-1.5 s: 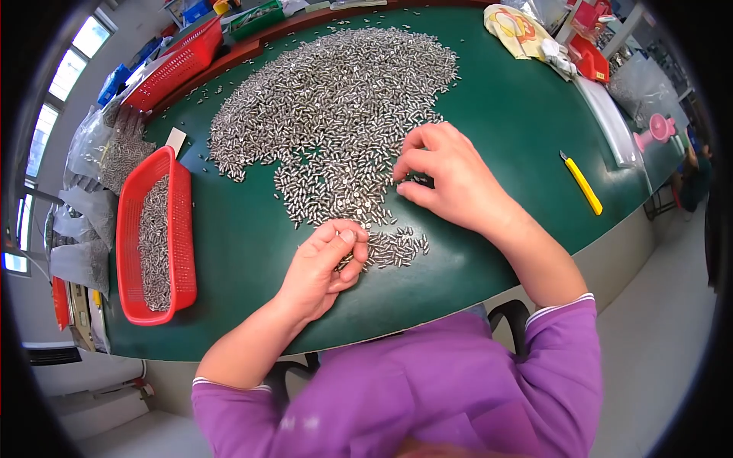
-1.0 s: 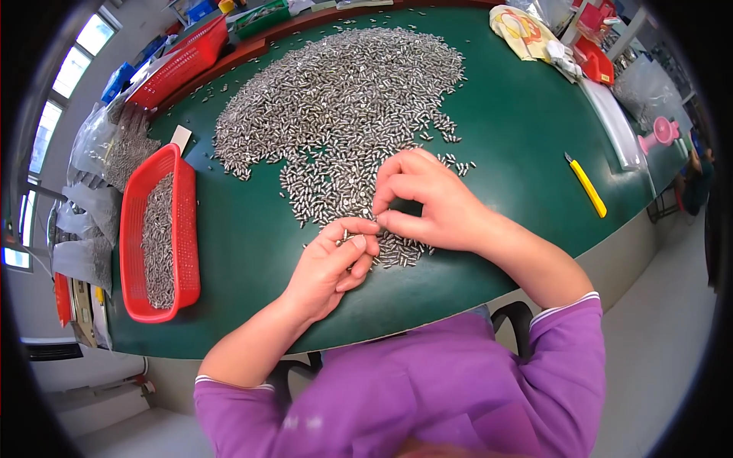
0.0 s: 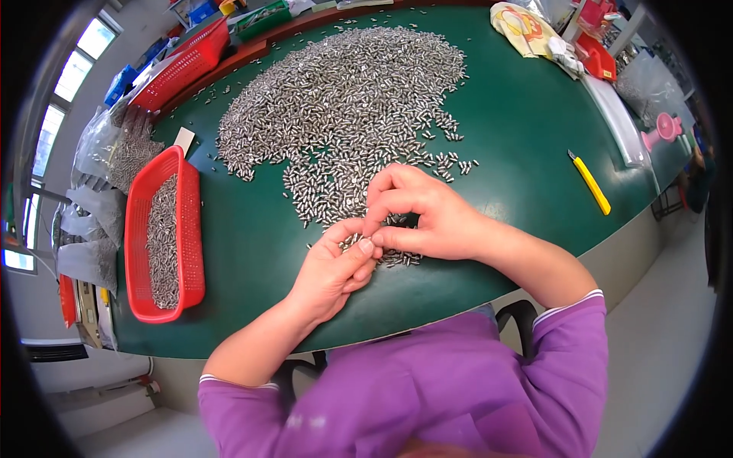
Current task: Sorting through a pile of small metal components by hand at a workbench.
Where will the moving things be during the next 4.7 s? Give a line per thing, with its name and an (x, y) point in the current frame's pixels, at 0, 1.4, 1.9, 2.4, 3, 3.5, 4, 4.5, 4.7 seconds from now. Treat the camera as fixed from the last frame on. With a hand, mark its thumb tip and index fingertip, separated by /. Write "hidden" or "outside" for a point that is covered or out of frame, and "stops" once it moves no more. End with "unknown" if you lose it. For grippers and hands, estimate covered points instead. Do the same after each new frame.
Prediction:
left hand: (366, 239)/(373, 225) (354, 229)/(368, 237) (360, 234)/(369, 237) (358, 233)/(370, 236) (349, 230)/(369, 236) (366, 238)/(370, 230) (347, 227)/(364, 231) (357, 233)/(364, 231) (349, 228)/(365, 235)
right hand: (379, 237)/(376, 227) (404, 211)/(404, 203) (389, 218)/(384, 212) (390, 211)/(388, 204) (403, 200)/(401, 193) (379, 238)/(376, 231) (396, 216)/(396, 207) (391, 211)/(386, 201) (403, 200)/(399, 193)

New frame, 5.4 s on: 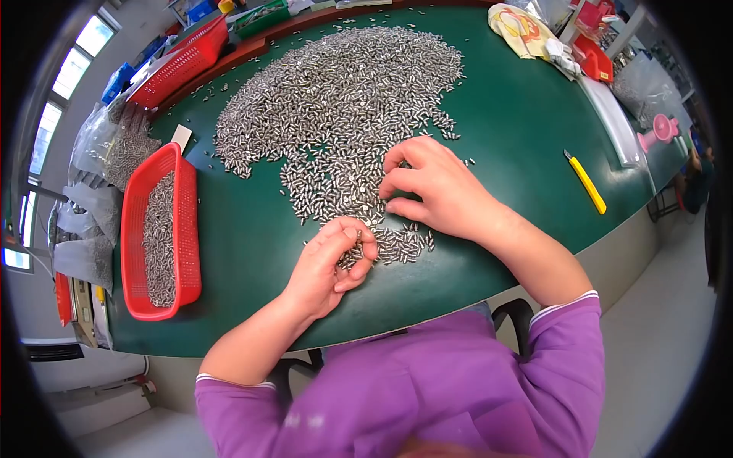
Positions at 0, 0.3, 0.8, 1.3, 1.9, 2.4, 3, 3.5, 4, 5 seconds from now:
right hand: (394, 207)/(390, 195) (388, 206)/(386, 197) (399, 195)/(395, 187) (382, 209)/(383, 202) (390, 198)/(388, 188) (383, 221)/(376, 208) (386, 204)/(386, 194) (395, 202)/(390, 195) (380, 222)/(382, 209) (381, 216)/(378, 204)

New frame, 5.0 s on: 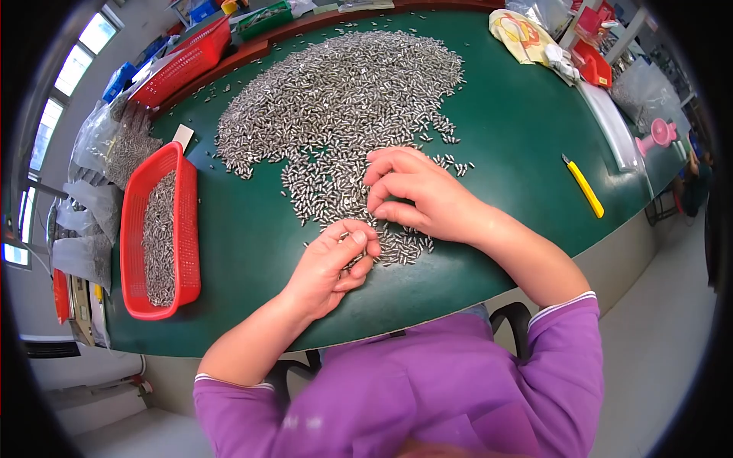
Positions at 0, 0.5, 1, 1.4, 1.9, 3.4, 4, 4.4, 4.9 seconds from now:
handful of small metal pins: (350, 256) (349, 256) (347, 247) (350, 256) (346, 247) (350, 256) (348, 245) (346, 254) (305, 226)
left hand: (360, 230)/(368, 236) (351, 227)/(369, 233) (362, 231)/(368, 236) (352, 226)/(369, 239) (362, 232)/(366, 229) (358, 230)/(366, 235) (365, 237)/(368, 223) (349, 226)/(363, 232) (288, 188)/(309, 201)
right hand: (381, 218)/(378, 206) (392, 214)/(390, 205) (376, 235)/(371, 224) (399, 193)/(396, 184) (375, 238)/(372, 228) (387, 216)/(384, 204) (381, 231)/(377, 219) (401, 177)/(390, 157) (392, 196)/(383, 186)

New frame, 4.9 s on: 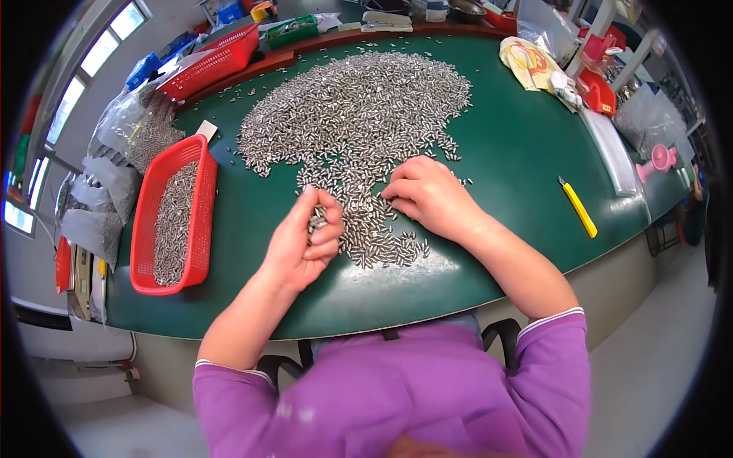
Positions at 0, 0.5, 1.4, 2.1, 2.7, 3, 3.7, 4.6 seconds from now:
handful of small metal pins: (316, 221) (158, 201) hidden hidden hidden hidden hidden hidden
left hand: (305, 186)/(323, 199) (139, 176)/(155, 172) (402, 266)/(392, 207) (376, 236)/(363, 186) (345, 220)/(353, 210) (363, 239)/(369, 229) (356, 232)/(368, 245) (350, 228)/(362, 238)
right hand: (398, 204)/(390, 194) (399, 195)/(390, 185) (377, 125)/(364, 112) (390, 181)/(370, 173) (396, 211)/(394, 203) (390, 218)/(378, 206) (393, 215)/(389, 209) (395, 253)/(390, 241)

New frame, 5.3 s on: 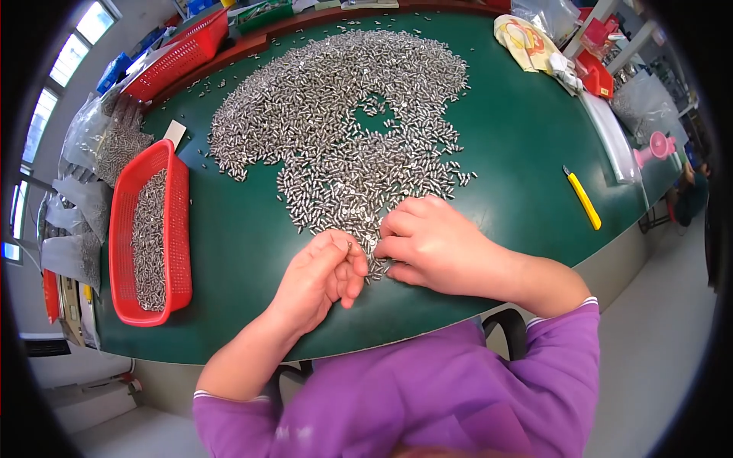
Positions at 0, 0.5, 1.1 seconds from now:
left hand: (342, 239)/(353, 248) (347, 243)/(354, 249) (356, 251)/(356, 245)
right hand: (397, 269)/(389, 255) (389, 265)/(388, 252) (385, 246)/(381, 236)

